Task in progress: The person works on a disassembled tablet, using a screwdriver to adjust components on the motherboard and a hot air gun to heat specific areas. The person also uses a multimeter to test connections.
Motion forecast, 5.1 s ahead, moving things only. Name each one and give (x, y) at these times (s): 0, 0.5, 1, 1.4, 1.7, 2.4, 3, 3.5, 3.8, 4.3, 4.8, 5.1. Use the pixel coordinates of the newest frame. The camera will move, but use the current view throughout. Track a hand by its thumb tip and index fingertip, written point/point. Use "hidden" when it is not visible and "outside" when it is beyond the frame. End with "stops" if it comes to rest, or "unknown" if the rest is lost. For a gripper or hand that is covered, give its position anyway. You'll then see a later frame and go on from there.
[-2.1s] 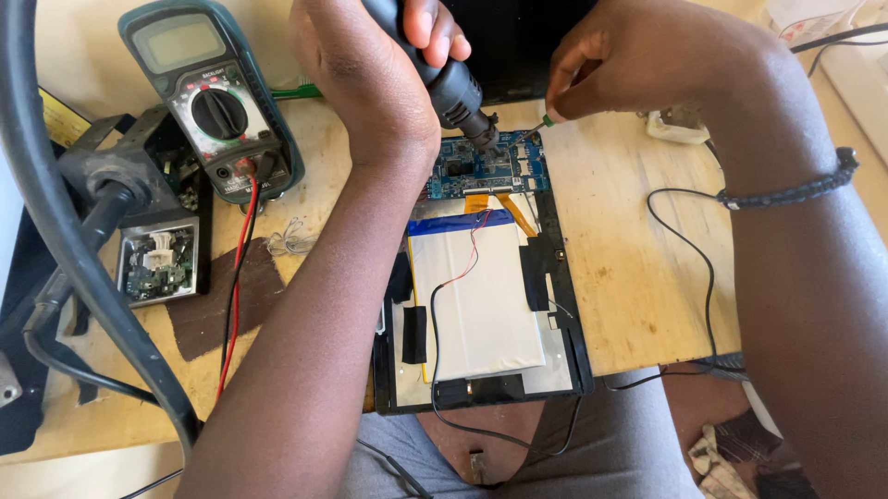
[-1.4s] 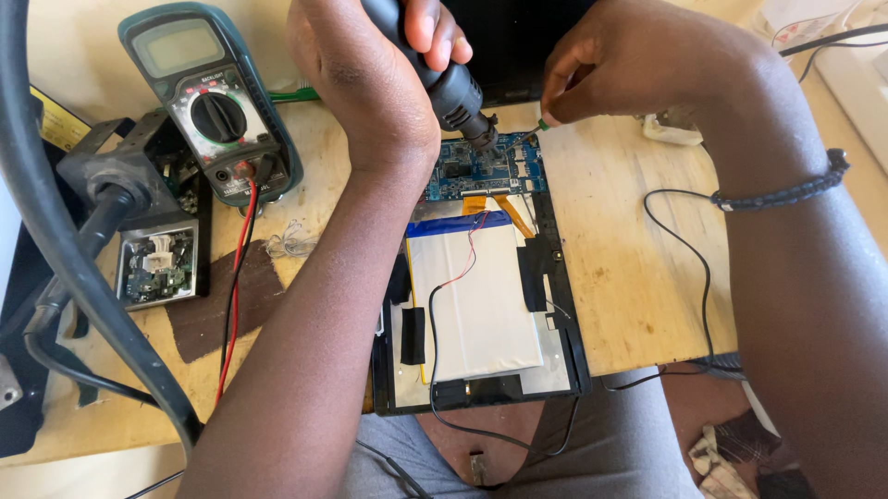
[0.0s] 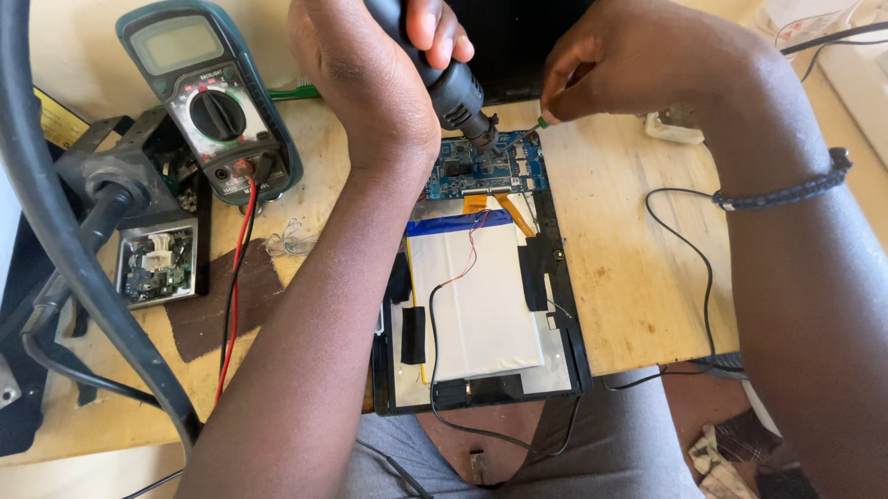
black hot air gun: (443, 76) (442, 77) (441, 77) (442, 77) (441, 78) (441, 79) (440, 81) (423, 62) (416, 50) (422, 45) stops
green-handled screwdriver: (545, 121) (546, 122) (546, 122) (544, 121) (544, 122) (544, 123) (552, 120) (684, 22) outside outside (739, 7) (741, 13)
left hand: outside/(403, 24) outside/(401, 24) outside/(399, 27) outside/(402, 29) outside/(398, 32) outside/(395, 20) outside/(398, 24) outside outside outside/(386, 3) stops
right hand: (552, 119)/(552, 100) (552, 120)/(552, 101) (552, 120)/(552, 102) (551, 117)/(552, 100) (553, 119)/(551, 100) (550, 120)/(550, 99) (564, 114)/(564, 97) (725, 21)/(717, 11) outside outside outside outside

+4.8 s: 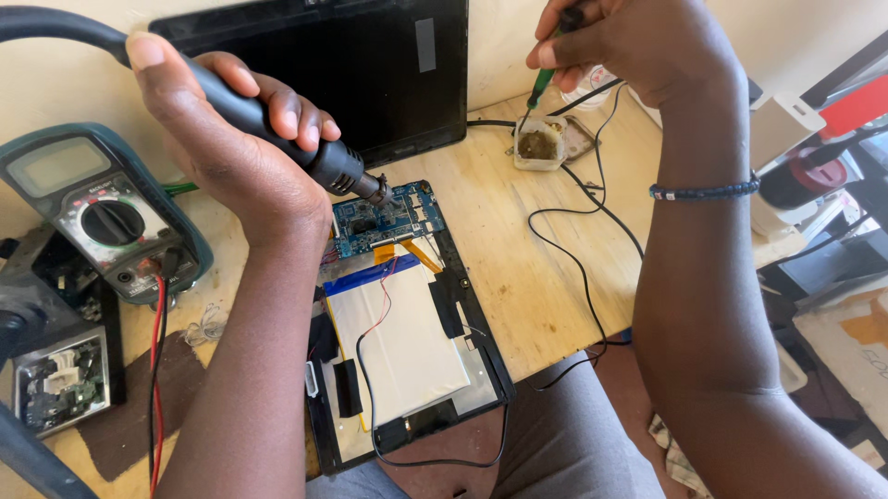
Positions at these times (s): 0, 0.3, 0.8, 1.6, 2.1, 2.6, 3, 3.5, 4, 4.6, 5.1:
green-handled screwdriver: (542, 80) (546, 84) (537, 91) (529, 93) (538, 86) (444, 116) (420, 141) stops
left hand: (146, 92)/(250, 110) (148, 94)/(251, 111) (146, 93)/(250, 108) (144, 92)/(252, 108) (139, 84)/(249, 105) (104, 55)/(233, 96) (112, 51)/(237, 97) (128, 50)/(245, 98) (141, 53)/(254, 100) stops
right hand: (543, 52)/(545, 39) (545, 49)/(548, 37) (533, 62)/(536, 54) (527, 62)/(534, 62) (539, 52)/(541, 43) (452, 73)/(457, 71) (419, 104)/(420, 105) stops

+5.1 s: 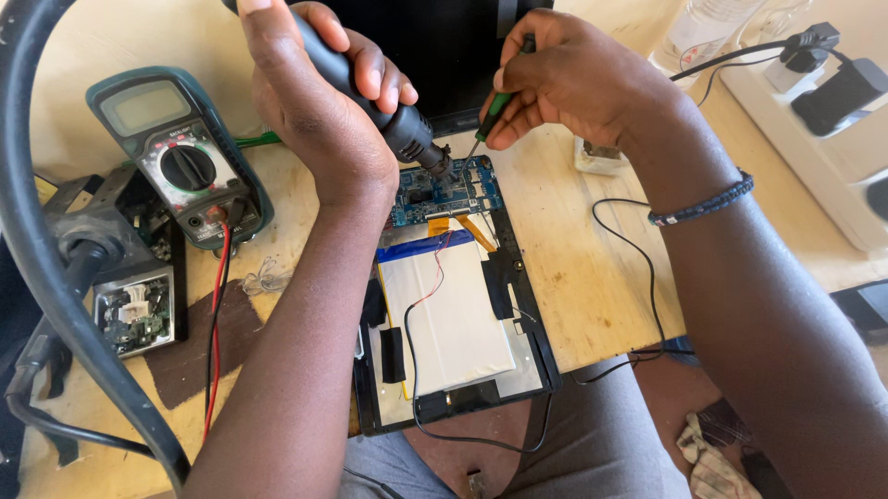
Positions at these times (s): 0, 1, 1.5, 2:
black hot air gun: (377, 107) (374, 105) (350, 100) (350, 100)
green-handled screwdriver: (494, 111) (497, 105) (540, 88) hidden
left hand: outside/(337, 55) outside/(328, 55) outside/(300, 57) outside/(296, 55)
right hand: (499, 69)/(501, 71) (502, 63)/(505, 60) (541, 16)/(539, 33) unknown

